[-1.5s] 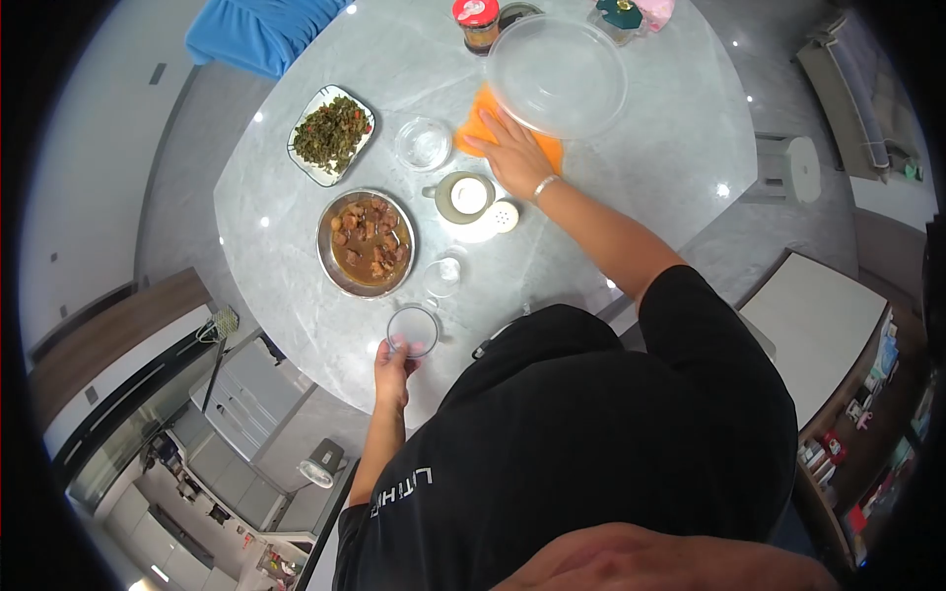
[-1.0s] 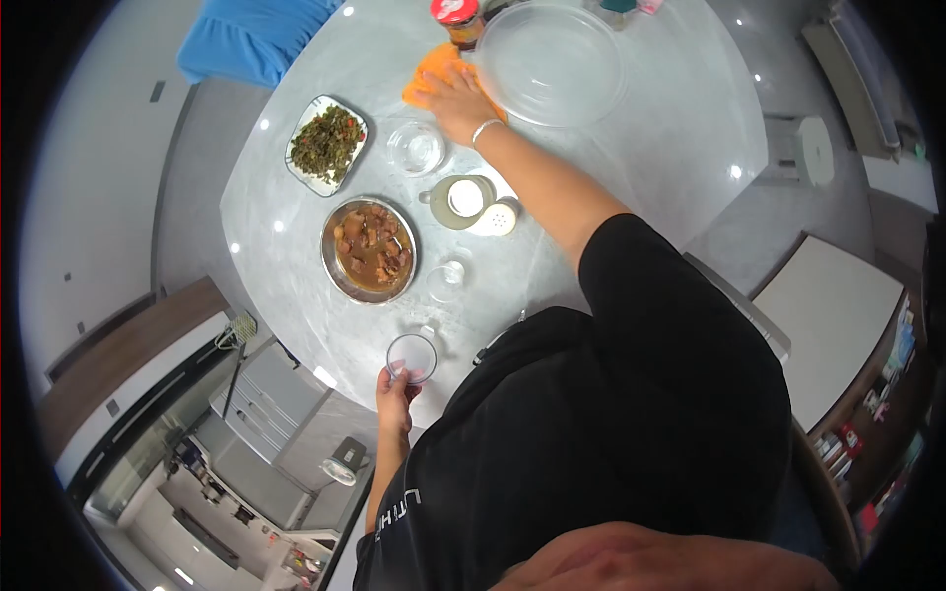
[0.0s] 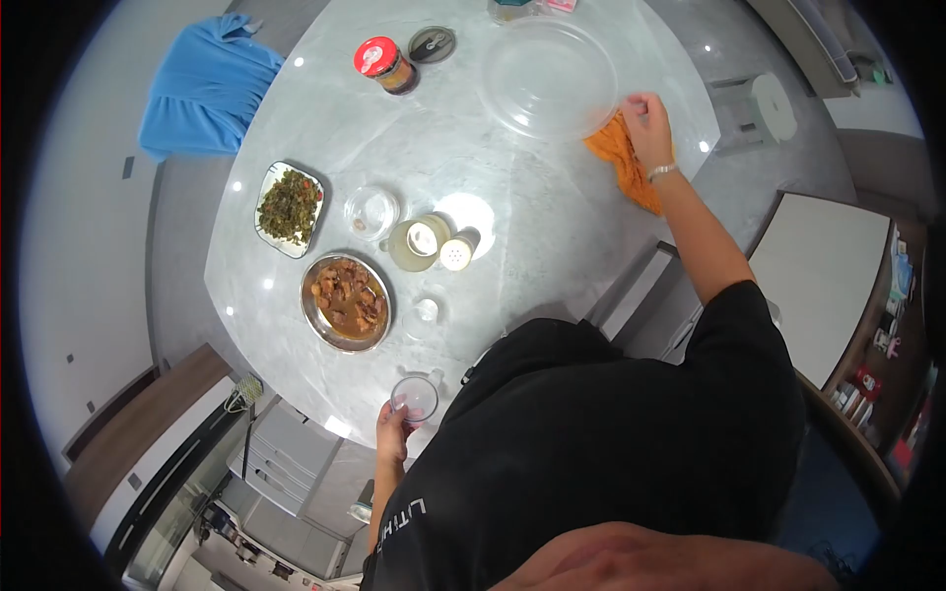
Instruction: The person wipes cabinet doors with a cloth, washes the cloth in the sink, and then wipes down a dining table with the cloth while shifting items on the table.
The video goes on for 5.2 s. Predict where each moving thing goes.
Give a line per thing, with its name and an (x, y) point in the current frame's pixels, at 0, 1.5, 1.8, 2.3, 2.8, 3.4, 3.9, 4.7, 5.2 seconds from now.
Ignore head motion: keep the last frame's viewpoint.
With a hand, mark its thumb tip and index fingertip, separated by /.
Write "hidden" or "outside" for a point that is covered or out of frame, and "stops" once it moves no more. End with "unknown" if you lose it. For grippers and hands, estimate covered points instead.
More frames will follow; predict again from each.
orange cloth: (624, 160) (560, 62) (682, 87) (680, 139) (680, 139) (680, 139) (680, 139) (680, 139) hidden
large clear plastic bowl: (550, 77) (592, 179) (592, 179) (580, 192) (666, 374) (600, 586) (587, 581) (599, 586) (610, 565)
small round clear lid: (414, 399) (421, 408) (420, 406) (457, 367) (487, 305) (487, 316) (487, 316) hidden hidden
left hand: (404, 407)/(405, 397) (409, 412)/(409, 402) (408, 410)/(408, 398) (443, 378)/(442, 362) (487, 327)/(469, 309) (554, 535)/(568, 495) (581, 550)/(583, 536) (609, 559)/(601, 552) (610, 547)/(601, 542)
right hand: (619, 108)/(623, 101) (549, 85)/(527, 76) (657, 82)/(657, 63) (630, 183)/(632, 186) (700, 285)/(697, 293) (634, 523)/(630, 524) (586, 571)/(583, 562) (582, 579)/(581, 577) (630, 554)/(640, 553)

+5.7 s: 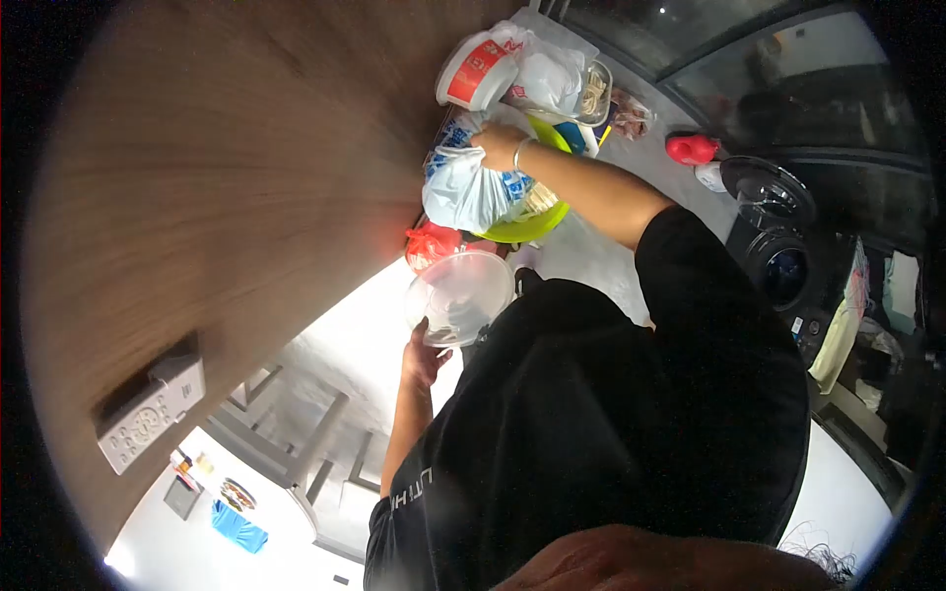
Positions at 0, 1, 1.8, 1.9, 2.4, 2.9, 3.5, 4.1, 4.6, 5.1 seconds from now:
large clear plastic bowl: (460, 298) (481, 183) (493, 186) (493, 186) (493, 186) (493, 186) (493, 186) hidden hidden hidden
white plastic bag with blue print: (473, 177) (558, 157) (576, 217) (577, 217) (563, 208) (489, 159) (458, 155) (458, 155) hidden hidden
red and white paper bowl: (476, 71) (476, 71) (476, 71) (481, 94) (481, 126) (413, 346) (419, 539) (353, 551) (260, 512) (251, 492)
clear plastic takeaway bowl lid: hidden hidden hidden hidden (430, 113) (362, 280) (382, 472) (363, 504) (273, 495) (265, 485)
left hand: (424, 319)/(438, 322) (472, 196)/(441, 212) (454, 129)/(444, 122) (452, 129)/(446, 123) (424, 142)/(422, 130) (361, 353)/(360, 341) (403, 519)/(392, 520) (364, 541)/(364, 519) (275, 517)/(277, 505) (261, 497)/(274, 491)
right hand: (487, 161)/(478, 150) (583, 135)/(589, 129) (615, 206)/(614, 199) (617, 208)/(615, 201) (610, 196)/(604, 182) (460, 191)/(460, 153) (388, 450)/(389, 458) (335, 524)/(324, 512) (216, 461)/(218, 459) (155, 387)/(156, 386)

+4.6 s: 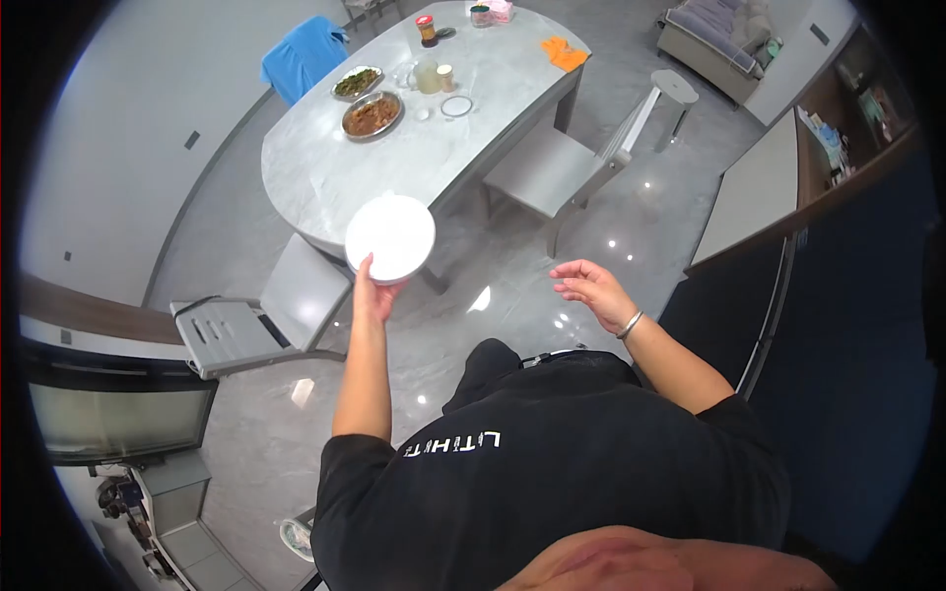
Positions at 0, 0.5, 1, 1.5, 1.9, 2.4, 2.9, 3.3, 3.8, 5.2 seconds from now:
red and white paper bowl: (390, 238) (382, 171) stops
clear plastic takeaway bowl lid: (390, 236) (381, 169) stops
glass mug with green lid: (480, 15) (480, 15) (480, 15) (480, 15) (480, 15) (480, 15) (478, 15) (479, 21) (431, 58) hidden
left hand: (369, 255)/(380, 251) (372, 183)/(370, 200) (629, 33)/(627, 33) (743, 21)/(736, 27) outside outside outside outside (632, 119)/(646, 137) (628, 118)/(637, 137)
right hand: (567, 281)/(558, 271) (660, 172)/(655, 170) (717, 113)/(714, 113) (694, 75)/(691, 75) (667, 47)/(664, 48) (567, 13)/(561, 14) (486, 16)/(468, 5) (487, 21)/(468, 14) (440, 57)/(420, 49) (574, 57)/(570, 63)

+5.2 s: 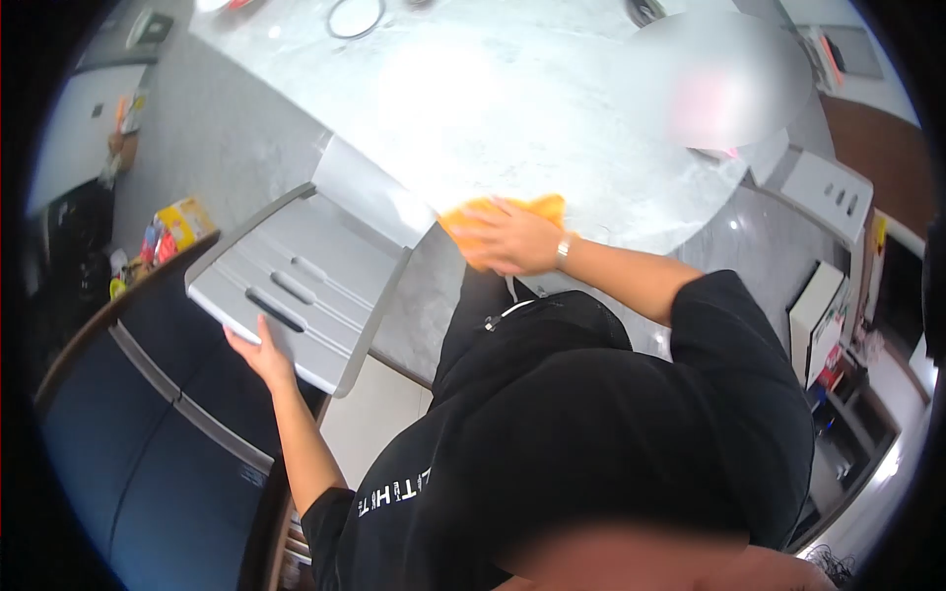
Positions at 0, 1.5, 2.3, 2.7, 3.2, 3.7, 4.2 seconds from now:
orange cloth: (500, 226) (517, 150) (575, 243) (672, 215) (738, 123) (738, 65) (709, 119)
pink tissue pack: (707, 112) (707, 112) (709, 113) (669, 87) (552, 95) stops
left hand: (259, 316)/(229, 319) (263, 313)/(231, 313) (721, 162)/(759, 138) (679, 127)/(696, 121) (559, 142)/(583, 115) (623, 272)/(619, 236) (641, 308)/(633, 289)
right hand: (492, 259)/(465, 244) (504, 168)/(490, 135) (560, 262)/(550, 243) (660, 215)/(670, 187) (733, 106)/(744, 87) (728, 50)/(740, 37) (706, 118)/(694, 101)

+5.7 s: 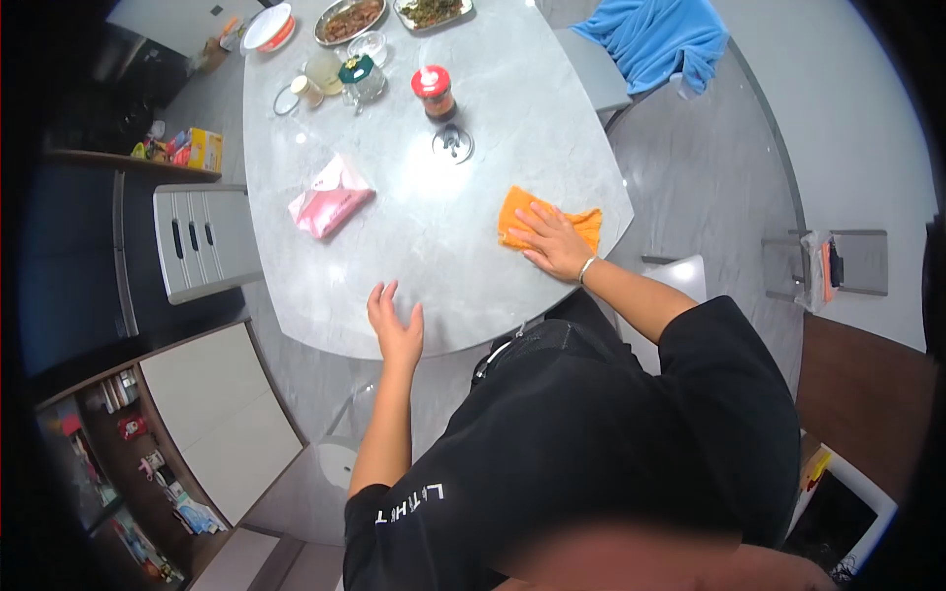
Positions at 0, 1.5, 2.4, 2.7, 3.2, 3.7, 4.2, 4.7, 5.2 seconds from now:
orange cloth: (547, 226) (532, 102) (452, 49) (457, 70) (505, 76) (531, 123) (530, 122) (540, 86) (433, 96)
dark pull-tab can lid: (452, 145) (452, 145) (452, 145) (452, 145) (447, 150) (387, 136) (348, 133) stops
sauce jar with red lid: (435, 92) (435, 92) (435, 92) (435, 92) (435, 92) (435, 92) (435, 92) (420, 105) (390, 290)
right hand: (529, 247)/(515, 223) (538, 117)/(512, 114) (437, 56)/(420, 46) (456, 80)/(435, 85) (495, 97)/(480, 85) (525, 147)/(506, 135) (525, 144)/(504, 131) (522, 90)/(516, 68) (421, 115)/(406, 104)

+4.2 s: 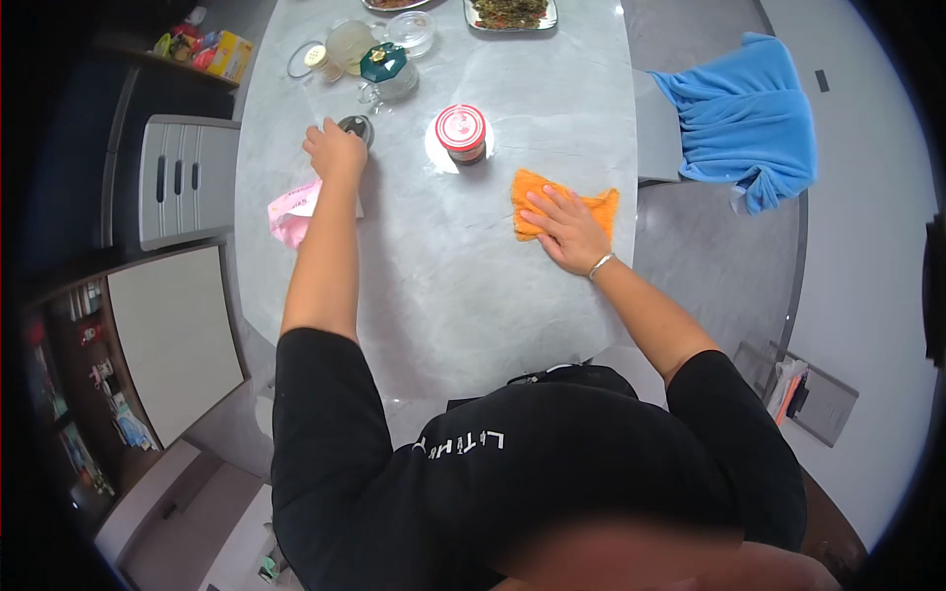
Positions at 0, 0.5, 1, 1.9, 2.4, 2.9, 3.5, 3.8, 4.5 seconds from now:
orange cloth: (560, 211) (591, 165) (464, 128) (493, 274) (473, 225) (473, 199) (453, 178) (468, 201) (472, 197)
sauce jar with red lid: (461, 133) (438, 152) (350, 351) (355, 311) stops
left hand: (354, 135)/(336, 125) (470, 162)/(433, 137) (378, 345)/(342, 334) (382, 308)/(341, 295) (389, 294)/(342, 273) stops
right hand: (543, 234)/(527, 211) (568, 161)/(573, 132) (441, 146)/(429, 126) (480, 299)/(460, 279) (472, 233)/(442, 214) (469, 203)/(445, 181) (440, 190)/(425, 160) (459, 203)/(445, 181) (459, 198)/(447, 177)

